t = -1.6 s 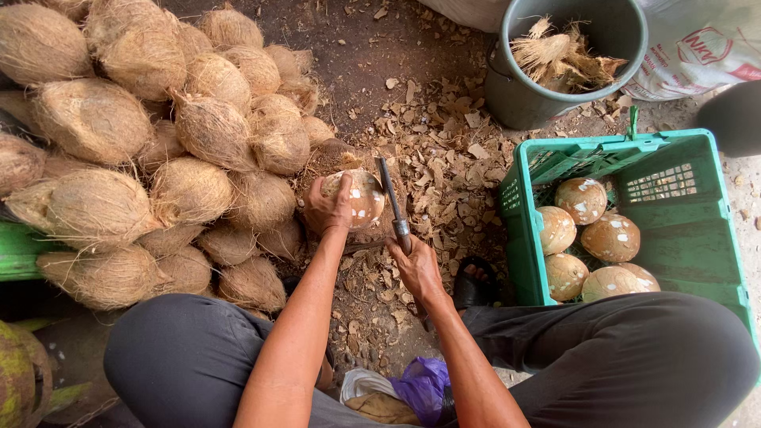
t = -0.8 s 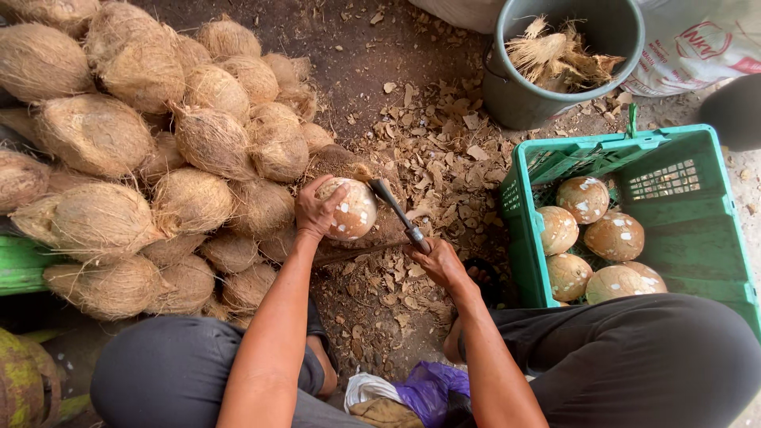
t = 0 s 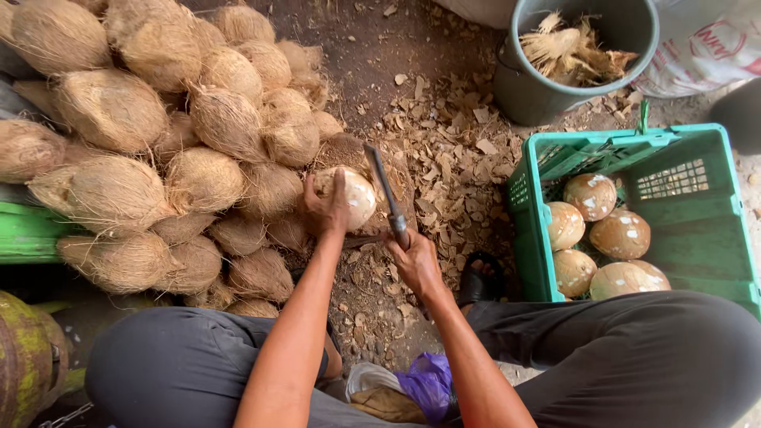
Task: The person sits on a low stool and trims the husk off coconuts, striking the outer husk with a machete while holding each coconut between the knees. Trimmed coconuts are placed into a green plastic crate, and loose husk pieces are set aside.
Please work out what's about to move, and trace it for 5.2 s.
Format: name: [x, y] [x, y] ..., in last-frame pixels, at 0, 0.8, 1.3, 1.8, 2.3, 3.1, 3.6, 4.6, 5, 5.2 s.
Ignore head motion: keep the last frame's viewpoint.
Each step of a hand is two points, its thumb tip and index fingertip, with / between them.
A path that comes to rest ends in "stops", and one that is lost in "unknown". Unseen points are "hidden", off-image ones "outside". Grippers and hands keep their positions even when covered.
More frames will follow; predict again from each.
machete with wooden handle: [396, 219] [399, 223] [426, 205] [408, 227] [400, 224] [403, 226] [405, 216] [458, 198] [402, 221] [398, 215]
left hand: [340, 176]/[318, 179] [359, 178]/[329, 169] [366, 178]/[337, 167] [364, 184]/[344, 171] [360, 182]/[342, 168] [362, 181]/[343, 166] [358, 179]/[342, 164] [334, 181]/[319, 170] [365, 204]/[330, 164] [353, 173]/[327, 164]
right hand: [386, 238]/[388, 247] [388, 240]/[396, 255] [407, 227]/[414, 243] [394, 238]/[405, 251] [389, 241]/[401, 254] [387, 241]/[398, 255] [391, 231]/[404, 245] [439, 214]/[443, 227] [390, 236]/[396, 244] [386, 229]/[395, 240]

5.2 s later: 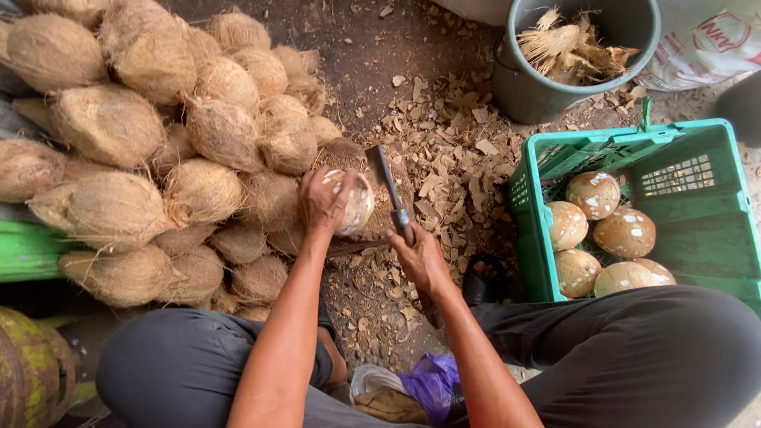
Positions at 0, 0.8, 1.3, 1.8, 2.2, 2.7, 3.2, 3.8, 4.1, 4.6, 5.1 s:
machete with wooden handle: [400, 218] [408, 205] [393, 221] [406, 211] [391, 217] [412, 206] [400, 215] [404, 228] [395, 222] [396, 232] [401, 220]
left hand: [353, 176]/[327, 168] [340, 173]/[339, 181] [346, 174]/[341, 176] [351, 172]/[343, 172] [353, 172]/[344, 169] [352, 175]/[348, 177] [350, 175]/[343, 173] [347, 173]/[339, 169] stops
right hand: [387, 233]/[397, 244] [390, 225]/[393, 242] [380, 235]/[389, 252] [393, 228]/[408, 248] [384, 234]/[399, 251] [397, 227]/[413, 246] [388, 230]/[396, 247] [389, 237]/[402, 255] [385, 230]/[386, 242] [383, 239]/[391, 258] [385, 232]/[397, 252]

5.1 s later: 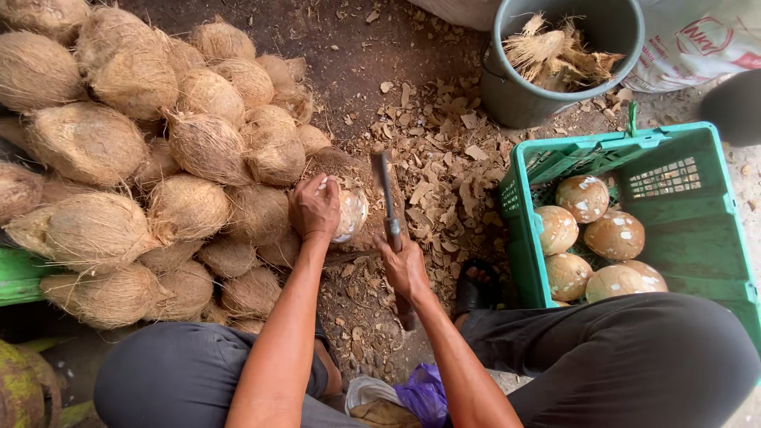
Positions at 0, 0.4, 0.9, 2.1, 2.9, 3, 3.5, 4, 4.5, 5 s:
shelled brown coconut with white patches: [338, 210] [335, 209] [335, 210] [338, 212] [326, 207] [328, 205] [336, 204] [337, 205] [337, 205] [319, 207]
machete with wooden handle: [392, 226] [384, 237] [384, 240] [387, 246] [388, 235] [390, 233] [389, 237] [380, 233] [389, 237] [371, 239]
left hand: [333, 181]/[325, 178] [330, 181]/[322, 178] [330, 181]/[321, 177] [327, 186]/[309, 188] [340, 189]/[312, 174] [325, 178]/[312, 174] [334, 173]/[326, 174] [336, 176]/[325, 173] [336, 176]/[323, 173] [305, 175]/[302, 178]
right hand: [377, 239]/[389, 259] [370, 246]/[382, 261] [371, 252]/[385, 269] [376, 260]/[387, 276] [376, 245]/[389, 255] [379, 248]/[390, 256] [378, 247]/[383, 263] [369, 242]/[378, 260] [378, 245]/[384, 259] [363, 249]/[375, 267]

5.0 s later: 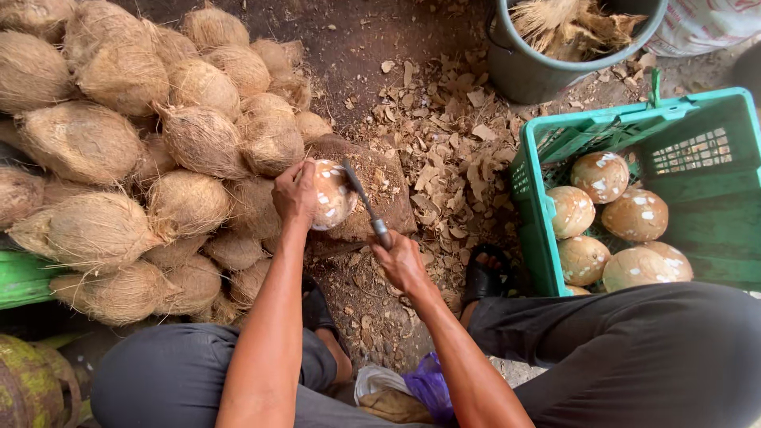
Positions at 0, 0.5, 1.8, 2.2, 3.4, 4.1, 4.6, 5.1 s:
machete with wooden handle: [378, 226] [396, 218] [390, 220] [391, 218] [387, 220] [391, 225] [401, 218] [386, 214]
left hand: [308, 163]/[307, 166] [324, 158]/[318, 162] [337, 167]/[331, 165] [332, 169]/[324, 163] [340, 181]/[323, 166] [326, 189]/[317, 168] [331, 191]/[312, 175] [332, 169]/[330, 175]
right hand: [370, 236]/[383, 254] [387, 230]/[390, 237] [380, 239]/[379, 248] [379, 238]/[393, 244] [377, 234]/[384, 249] [384, 239]/[390, 254] [385, 233]/[394, 247] [376, 230]/[383, 247]

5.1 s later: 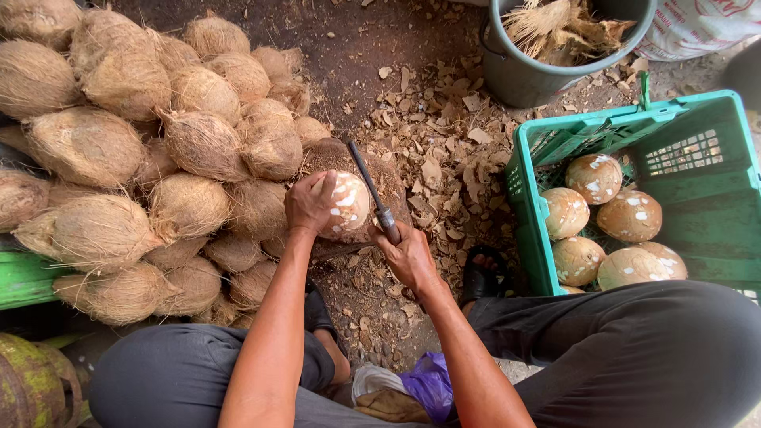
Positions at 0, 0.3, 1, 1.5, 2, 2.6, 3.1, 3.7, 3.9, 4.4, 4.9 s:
machete with wooden handle: [384, 216] [383, 226] [387, 216] [381, 217] [405, 204] [388, 217] [394, 214] [405, 225] [401, 222] [392, 214] [380, 219]
left hand: [331, 173]/[329, 179] [336, 176]/[324, 175] [337, 170]/[324, 172] [336, 170]/[330, 177] [335, 160]/[332, 170] [313, 165]/[326, 191] [319, 167]/[320, 191] [327, 164]/[329, 181] [324, 168]/[327, 178] [329, 171]/[310, 164] [337, 172]/[314, 172]
right hand: [374, 233]/[382, 249] [377, 238]/[382, 253] [378, 236]/[387, 250] [374, 235]/[385, 249] [388, 222]/[402, 237] [380, 229]/[389, 248] [390, 234]/[405, 244] [394, 245]/[399, 250] [389, 239]/[404, 250] [378, 229]/[389, 243] [372, 234]/[377, 248]

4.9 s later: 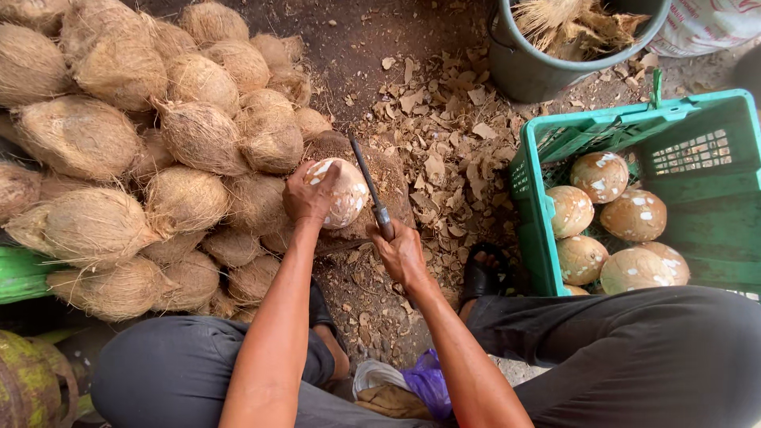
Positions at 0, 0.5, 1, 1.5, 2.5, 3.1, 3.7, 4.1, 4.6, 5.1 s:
shelled brown coconut with white patches: [335, 193] [334, 193] [335, 193] [338, 191] [338, 189] [579, 190] [592, 170] stops
machete with wooden handle: [380, 214] [389, 212] [379, 216] [385, 213] [401, 213] [386, 211] [400, 206] [415, 202] [419, 220] [410, 221]
left hand: [338, 165]/[314, 165] [334, 168]/[314, 162] [338, 161]/[316, 161] [339, 166]/[321, 167] [321, 178]/[316, 160] [589, 229]/[607, 153] [322, 222]/[306, 206] [238, 194]/[196, 172] [293, 143]/[241, 99] [259, 125]/[169, 111]
right hand: [372, 229]/[377, 243] [379, 233]/[386, 241] [369, 230]/[373, 231] [378, 234]/[385, 245] [383, 228]/[395, 237] [366, 221]/[379, 232] [380, 217]/[388, 226] [397, 216]/[405, 225] [403, 233]/[403, 241] [392, 233]/[402, 247]

